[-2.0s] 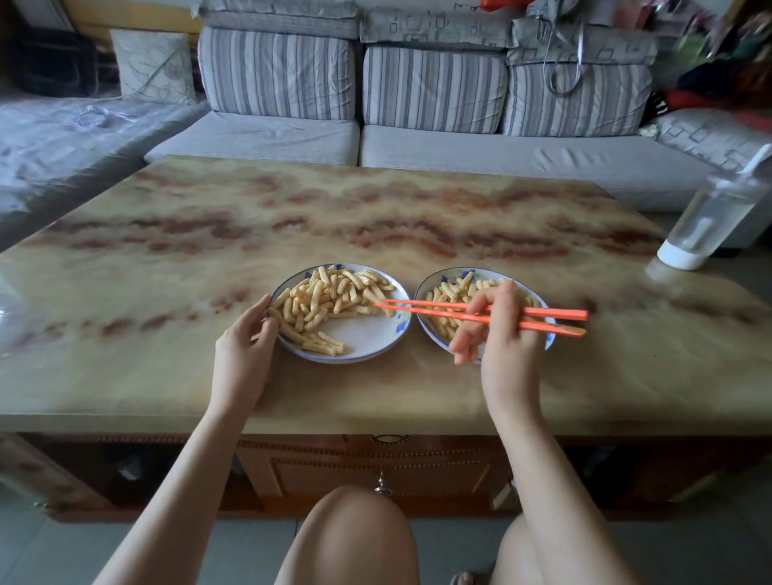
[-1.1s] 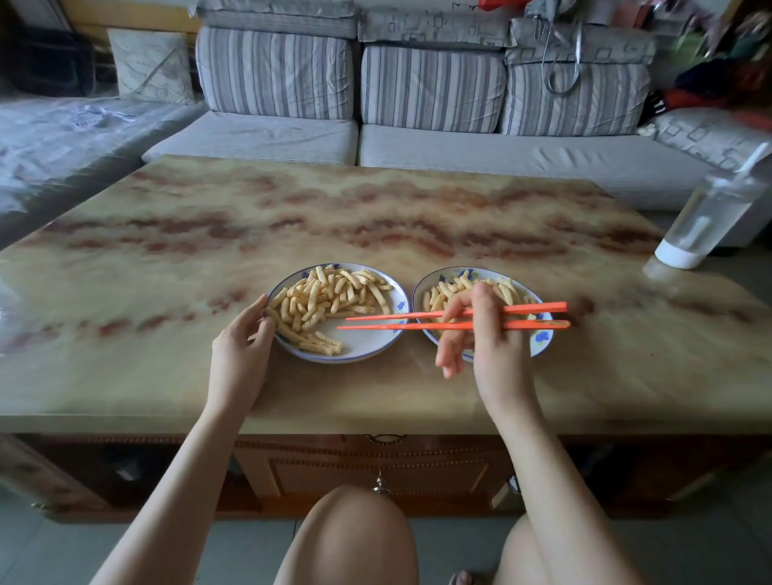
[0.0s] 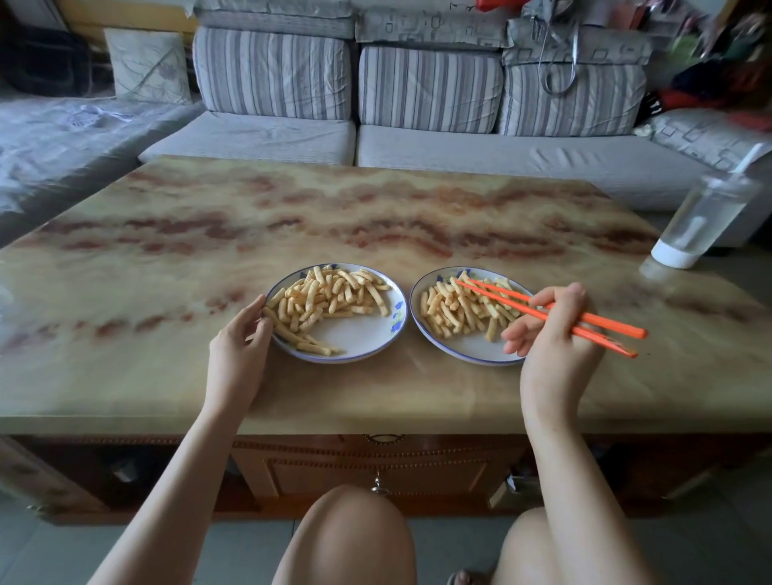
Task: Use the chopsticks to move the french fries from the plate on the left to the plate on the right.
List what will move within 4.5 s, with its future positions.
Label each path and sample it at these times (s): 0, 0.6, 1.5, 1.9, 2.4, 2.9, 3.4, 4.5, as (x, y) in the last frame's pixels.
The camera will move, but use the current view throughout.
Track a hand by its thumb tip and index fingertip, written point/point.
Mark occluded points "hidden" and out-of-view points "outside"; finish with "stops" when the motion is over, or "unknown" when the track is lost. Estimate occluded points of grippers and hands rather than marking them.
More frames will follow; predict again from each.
orange chopsticks: (550, 314) (427, 330) (542, 314) (485, 313) (423, 332) (514, 313) (544, 315) (410, 329)
french fry: hidden hidden (313, 349) (313, 349) (313, 346) (401, 290) (452, 285) hidden
right hand: (577, 287)/(538, 308) (440, 292)/(415, 333) (568, 285)/(528, 311) (511, 284)/(473, 315) (439, 295)/(414, 334) (542, 285)/(502, 311) (566, 286)/(530, 310) (432, 292)/(404, 330)

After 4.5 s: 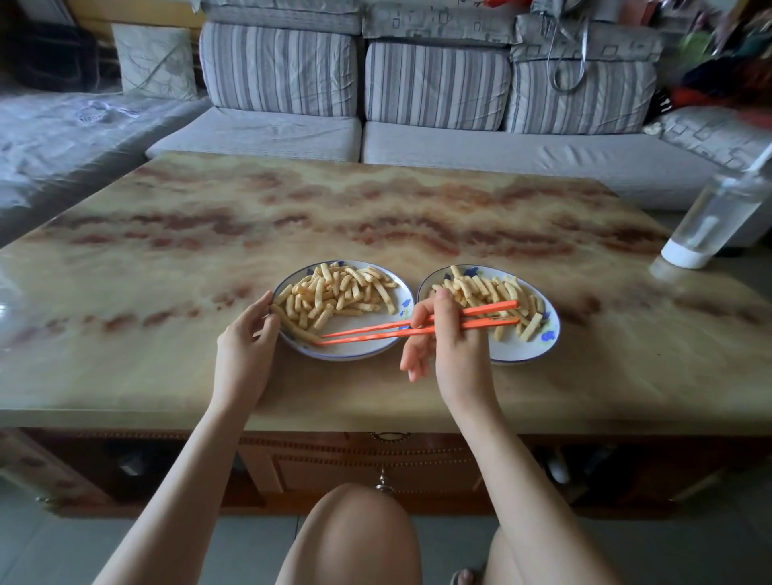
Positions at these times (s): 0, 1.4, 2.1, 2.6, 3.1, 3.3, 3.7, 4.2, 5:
orange chopsticks: (420, 327) (591, 327) (464, 307) (469, 306) (566, 315) (563, 316) (466, 318) (475, 321) (576, 317)
french fry: hidden hidden hidden (383, 283) (477, 281) hidden hidden hidden hidden
french fry: hidden (388, 302) (388, 302) (388, 302) (388, 302) (388, 302) (388, 302) (386, 299) (481, 283)
right hand: (442, 290)/(413, 328) (617, 304)/(577, 325) (479, 277)/(450, 307) (491, 276)/(455, 306) (588, 290)/(547, 312) (590, 287)/(548, 309) (480, 284)/(451, 317) (492, 288)/(458, 322) (603, 291)/(562, 312)

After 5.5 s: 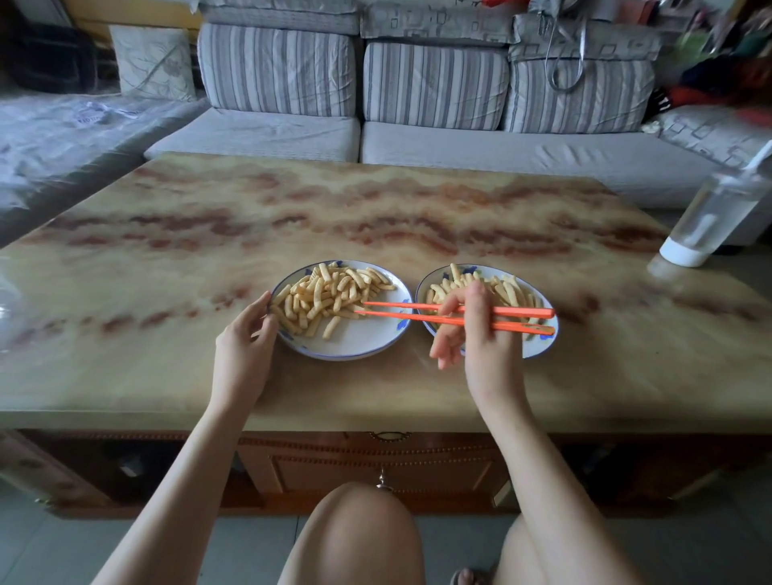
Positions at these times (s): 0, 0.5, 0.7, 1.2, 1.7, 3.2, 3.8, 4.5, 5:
orange chopsticks: (458, 315) (442, 314) (465, 311) (579, 313) (578, 320) (571, 316) (582, 324) (445, 313) (437, 312)
french fry: (359, 310) (359, 310) (361, 298) (471, 272) hidden hidden hidden hidden hidden
french fry: hidden hidden (354, 316) (354, 316) (354, 316) (452, 276) hidden hidden hidden
right hand: (477, 284)/(445, 316) (459, 282)/(431, 317) (492, 280)/(455, 313) (612, 287)/(567, 306) (606, 295)/(562, 316) (602, 289)/(558, 313) (608, 295)/(561, 322) (459, 283)/(430, 314) (456, 282)/(425, 314)

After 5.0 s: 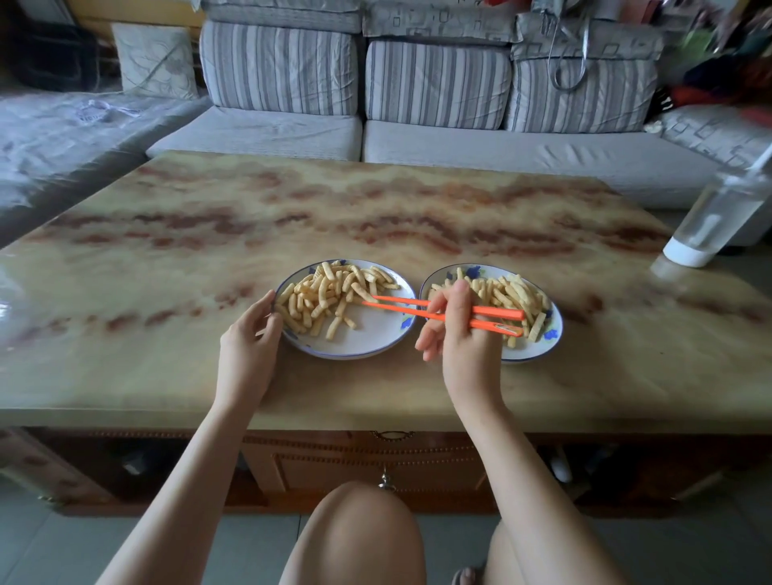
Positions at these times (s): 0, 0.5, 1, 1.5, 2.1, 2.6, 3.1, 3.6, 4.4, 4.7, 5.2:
orange chopsticks: (443, 311) (558, 314) (509, 306) (441, 311) (541, 314) (564, 314) (460, 320) (482, 318) (554, 316) (478, 317) (444, 325)
french fry: (362, 292) (469, 270) hidden hidden hidden hidden hidden hidden hidden hidden hidden
french fry: hidden (373, 293) (373, 293) (375, 291) (444, 272) (464, 278) hidden hidden hidden hidden hidden
french fry: hidden hidden hidden hidden (369, 309) (369, 309) (369, 309) (379, 298) (458, 281) hidden hidden
right hand: (462, 281)/(430, 313) (586, 289)/(546, 309) (533, 280)/(496, 306) (455, 280)/(431, 312) (567, 288)/(526, 313) (591, 288)/(549, 311) (475, 289)/(446, 322) (506, 285)/(470, 321) (580, 292)/(539, 314) (499, 287)/(462, 319) (463, 291)/(435, 329)

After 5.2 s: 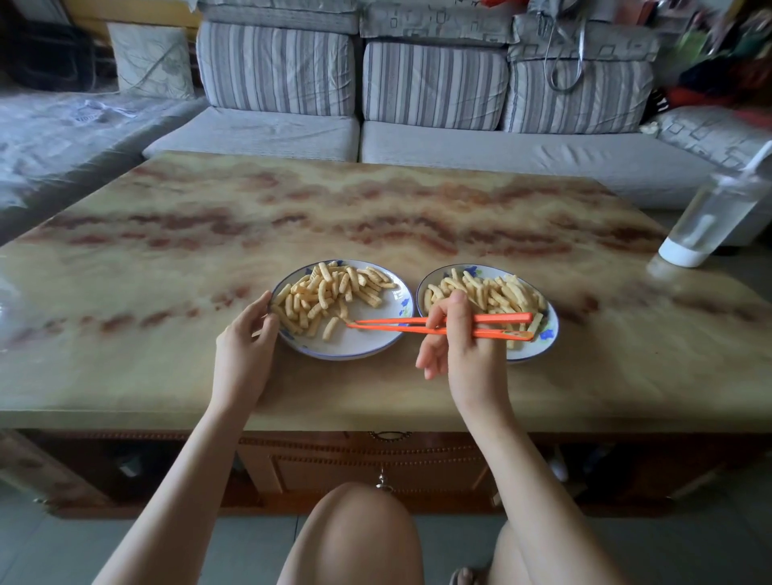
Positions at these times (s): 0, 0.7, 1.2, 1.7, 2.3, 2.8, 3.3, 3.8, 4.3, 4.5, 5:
orange chopsticks: (440, 326) (565, 319) (565, 320) (458, 310) (520, 314) (595, 324) (523, 318) (418, 336) (466, 326) (523, 317) (532, 316)
french fry: (346, 321) (454, 281) hidden hidden hidden hidden hidden hidden hidden hidden hidden
french fry: hidden (361, 308) (361, 308) (361, 308) (408, 285) (500, 297) hidden hidden hidden hidden hidden
french fry: (329, 328) (329, 328) (329, 328) (329, 328) (329, 328) (329, 328) (329, 328) (329, 328) (361, 300) (423, 276) hidden
right hand: (459, 292)/(431, 329) (593, 291)/(551, 317) (589, 293)/(545, 316) (479, 278)/(447, 310) (549, 286)/(508, 315) (628, 299)/(579, 320) (548, 288)/(508, 318) (424, 299)/(404, 338) (485, 295)/(451, 329) (549, 288)/(508, 317) (557, 287)/(516, 312)

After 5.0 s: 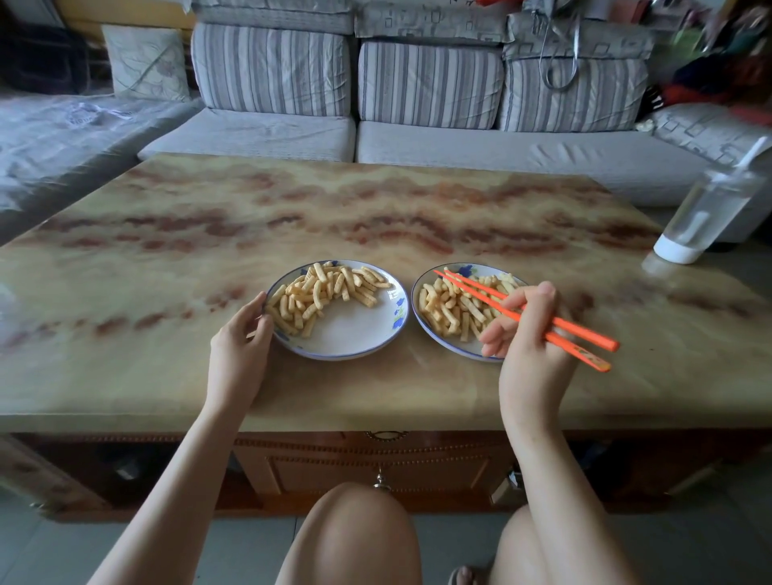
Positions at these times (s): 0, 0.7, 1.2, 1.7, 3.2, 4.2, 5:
orange chopsticks: (525, 314) (386, 338) (463, 321) (566, 316) (402, 303) (480, 302) (577, 303)
french fry: hidden (310, 323) (356, 305) (476, 285) hidden hidden hidden
french fry: hidden hidden hidden hidden hidden (355, 284) (442, 284)
right hand: (549, 285)/(508, 310) (391, 307)/(373, 342) (488, 290)/(451, 324) (589, 288)/(549, 311) (420, 273)/(391, 301) (516, 273)/(477, 302) (608, 280)/(569, 302)

